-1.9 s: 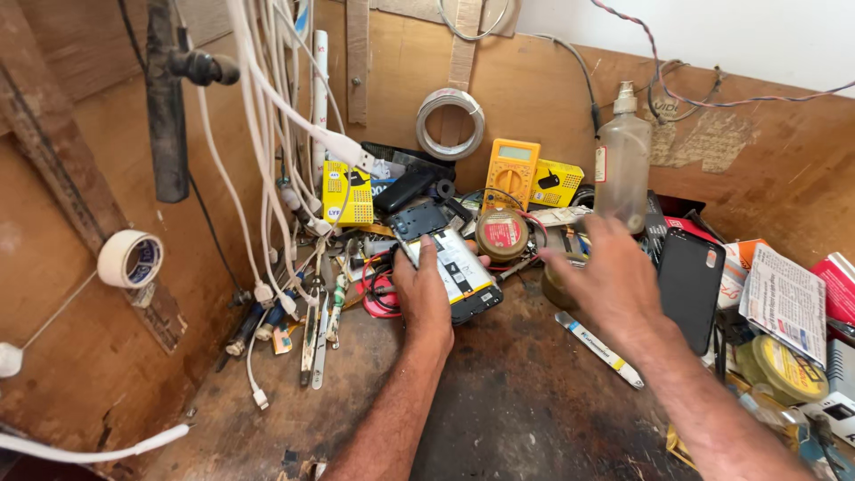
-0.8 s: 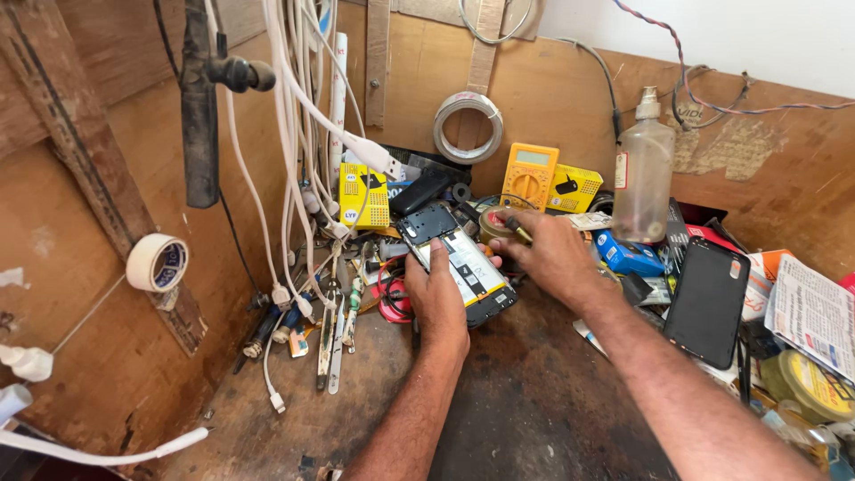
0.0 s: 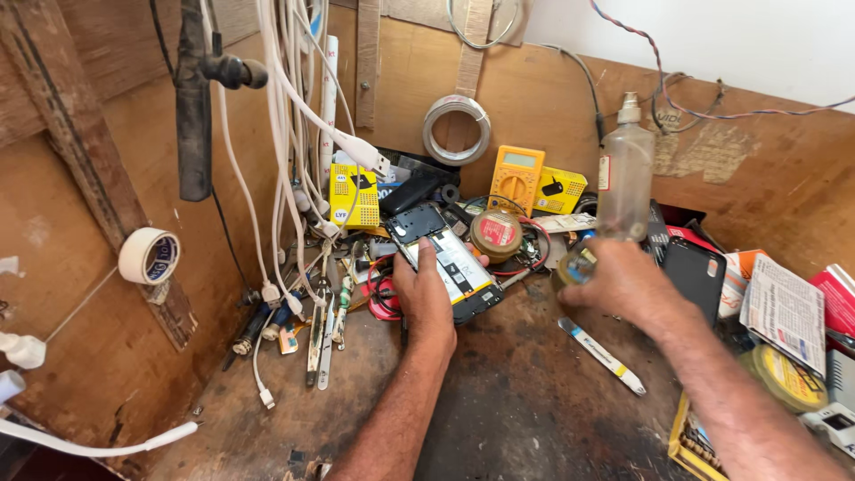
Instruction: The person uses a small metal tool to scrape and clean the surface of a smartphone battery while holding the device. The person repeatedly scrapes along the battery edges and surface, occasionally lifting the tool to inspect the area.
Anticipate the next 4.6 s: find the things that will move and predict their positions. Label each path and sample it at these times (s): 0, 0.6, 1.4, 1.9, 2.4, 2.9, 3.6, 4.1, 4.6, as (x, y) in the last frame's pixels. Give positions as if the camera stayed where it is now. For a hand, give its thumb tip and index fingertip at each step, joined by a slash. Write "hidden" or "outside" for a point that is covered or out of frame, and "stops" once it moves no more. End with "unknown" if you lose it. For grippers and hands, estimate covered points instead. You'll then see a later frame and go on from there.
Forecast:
opened smartphone with exposed battery: (444, 263) (444, 258) (442, 257) (467, 266) stops
small brass screwdriver with black cap: (532, 219) (510, 203) (524, 213) (583, 249) (581, 270) (553, 278) (530, 286) (535, 280) (535, 281)
round brown jar with blue-orange lid label: (576, 274) (493, 209) (501, 207) stops
left hand: (424, 238)/(435, 230) (422, 236)/(431, 227) (418, 230)/(434, 223) (422, 237)/(477, 229) (426, 239)/(484, 232) (424, 241)/(482, 234) stops
right hand: (561, 297)/(582, 253) (473, 231)/(496, 181) (490, 233)/(542, 170) (581, 253)/(568, 250) (574, 269)/(603, 244) (536, 287)/(575, 242) (517, 300)/(536, 255) (536, 282)/(558, 236) (531, 283)/(550, 242)

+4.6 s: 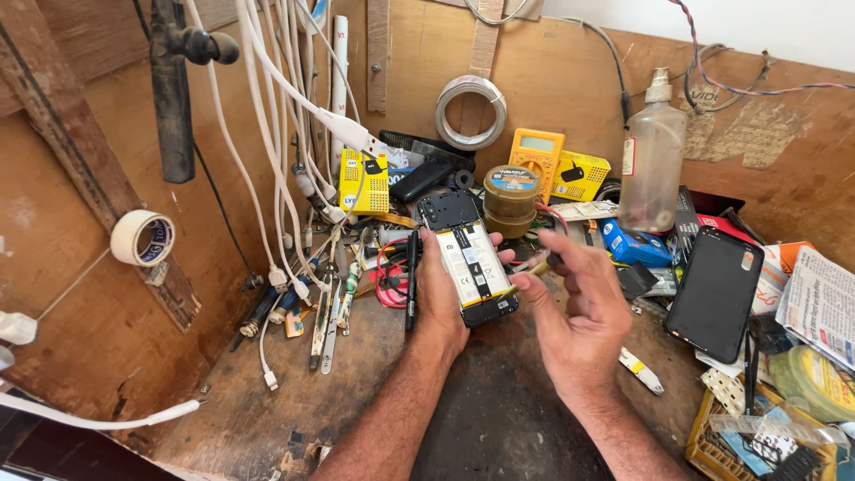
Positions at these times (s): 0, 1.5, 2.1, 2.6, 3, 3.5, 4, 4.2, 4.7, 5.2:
small brass screwdriver with black cap: (533, 273) (531, 274) (547, 269) (581, 265) (569, 278) (603, 274) (786, 268) (806, 269) (573, 235) (538, 254)
left hand: (420, 231)/(479, 224) (419, 232)/(478, 226) (418, 233)/(477, 226) (416, 231)/(476, 224) (422, 232)/(483, 227) (432, 232)/(494, 229) (435, 232)/(496, 231) (434, 229)/(496, 228) (435, 229)/(491, 227) (417, 223)/(478, 216)
right hand: (529, 275)/(550, 230) (532, 274)/(555, 229) (546, 274)/(584, 221) (584, 262)/(635, 213) (565, 279)/(597, 236) (593, 274)/(592, 265) (764, 255)/(775, 263) (784, 253)/(789, 257) (561, 239)/(611, 194) (525, 261)/(571, 215)

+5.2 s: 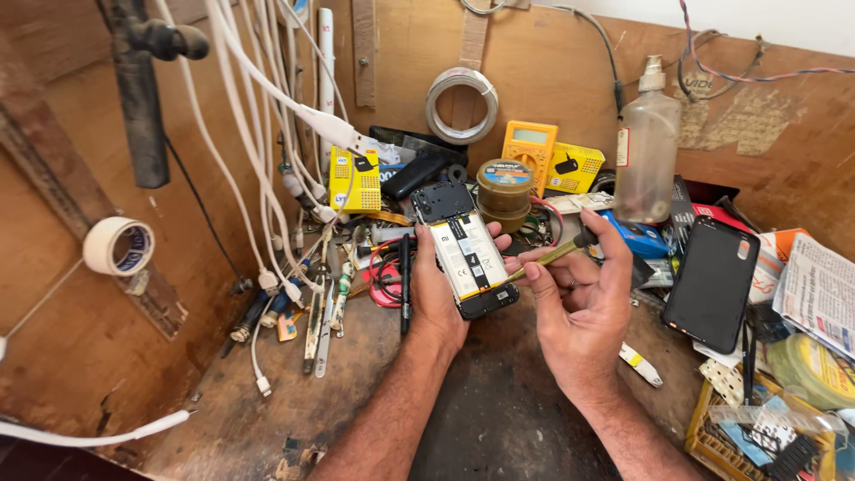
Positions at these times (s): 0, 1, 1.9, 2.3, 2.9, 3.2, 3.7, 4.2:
small brass screwdriver with black cap: (548, 258) (507, 279) (511, 276) (512, 275) (511, 282) (511, 278) stops
right hand: (534, 266)/(583, 215) (497, 288)/(526, 238) (517, 276)/(534, 230) (523, 275)/(539, 228) (520, 273)/(538, 231) (514, 275)/(533, 232) (528, 273)/(547, 227) (512, 280)/(527, 242)

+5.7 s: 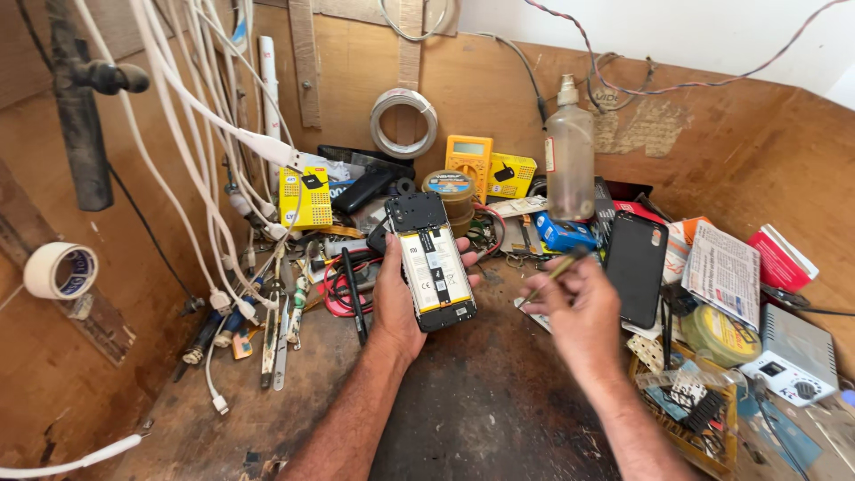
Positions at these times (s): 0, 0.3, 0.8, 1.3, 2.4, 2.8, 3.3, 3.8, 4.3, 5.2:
opened smartphone with exposed battery: (432, 262) (430, 260) (426, 260) (421, 256) (419, 249) (414, 250) (415, 248) (417, 252) stops
small brass screwdriver with black cap: (556, 274) (664, 253) (677, 256) (535, 235) (439, 273) (450, 277) (445, 280) (438, 282) stops
left hand: (387, 234)/(444, 225) (385, 232)/(443, 224) (382, 233)/(439, 225) (387, 234)/(433, 222) (377, 230)/(431, 221) (372, 230)/(430, 220) (371, 230)/(427, 219) (375, 234)/(431, 223) stops
right hand: (546, 276)/(547, 262) (656, 245)/(660, 242) (682, 239)/(681, 249) (534, 232)/(547, 208) (432, 280)/(460, 235) (440, 285)/(471, 236) (433, 288)/(464, 239) (426, 292)/(446, 244) (432, 284)/(447, 242) (442, 282)/(449, 239)

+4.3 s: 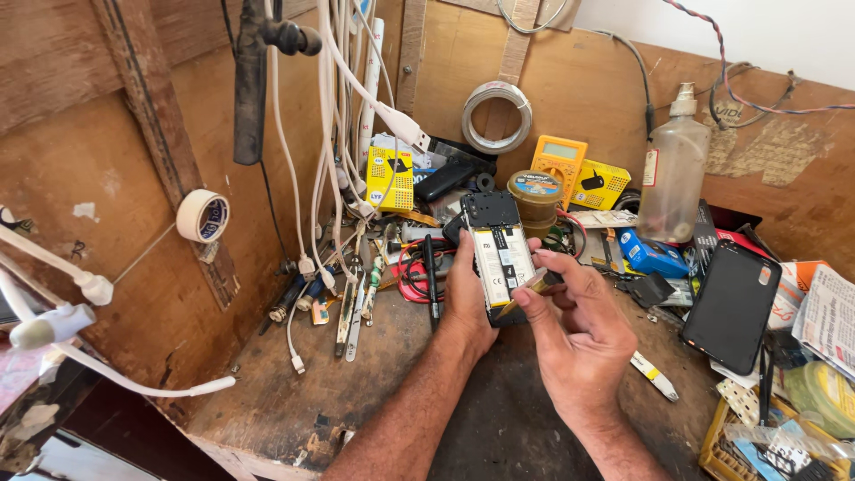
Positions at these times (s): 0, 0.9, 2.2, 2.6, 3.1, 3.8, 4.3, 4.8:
opened smartphone with exposed battery: (501, 258) (500, 257) (497, 241) (471, 233) (475, 238) (477, 239) (491, 244) (490, 251)
small brass screwdriver with black cap: (529, 291) (526, 293) (530, 270) (513, 253) (521, 261) (556, 251) (726, 269) (779, 285)
left hand: (460, 228)/(521, 226) (461, 226)/(525, 228) (456, 214)/(519, 213) (430, 207)/(487, 200) (435, 209)/(497, 205) (433, 214)/(494, 211) (452, 216)/(508, 212) (451, 219)/(507, 217)
right hand: (522, 294)/(547, 252) (535, 293)/(551, 250) (537, 273)/(557, 225) (520, 249)/(539, 202) (519, 266)/(538, 218) (565, 248)/(598, 202) (740, 252)/(796, 220) (824, 259)/(819, 273)

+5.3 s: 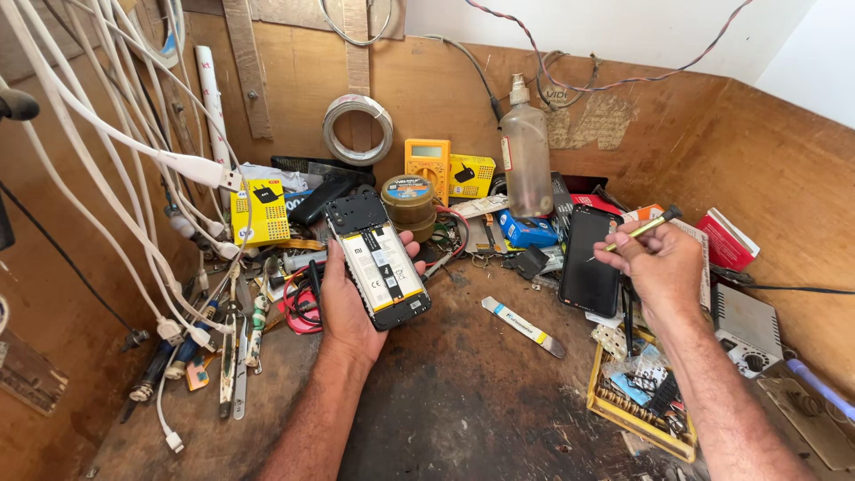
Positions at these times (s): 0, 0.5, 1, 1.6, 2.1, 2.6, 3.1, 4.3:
opened smartphone with exposed battery: (378, 262) (378, 260) (385, 263) (356, 229) (368, 235) stops
small brass screwdriver with black cap: (636, 232) (648, 230) (574, 210) (469, 221) (462, 226) (455, 233) (436, 241) (439, 238)
left hand: (329, 238)/(386, 223) (328, 237)/(388, 221) (340, 231)/(390, 223) (383, 243)/(357, 217) (393, 257)/(367, 222) stops
right hand: (621, 233)/(621, 227) (638, 223)/(640, 224) (556, 206)/(555, 207) (458, 222)/(485, 185) (457, 227)/(493, 187) (450, 235)/(480, 195) (430, 249)/(450, 207) (448, 232)/(458, 195)

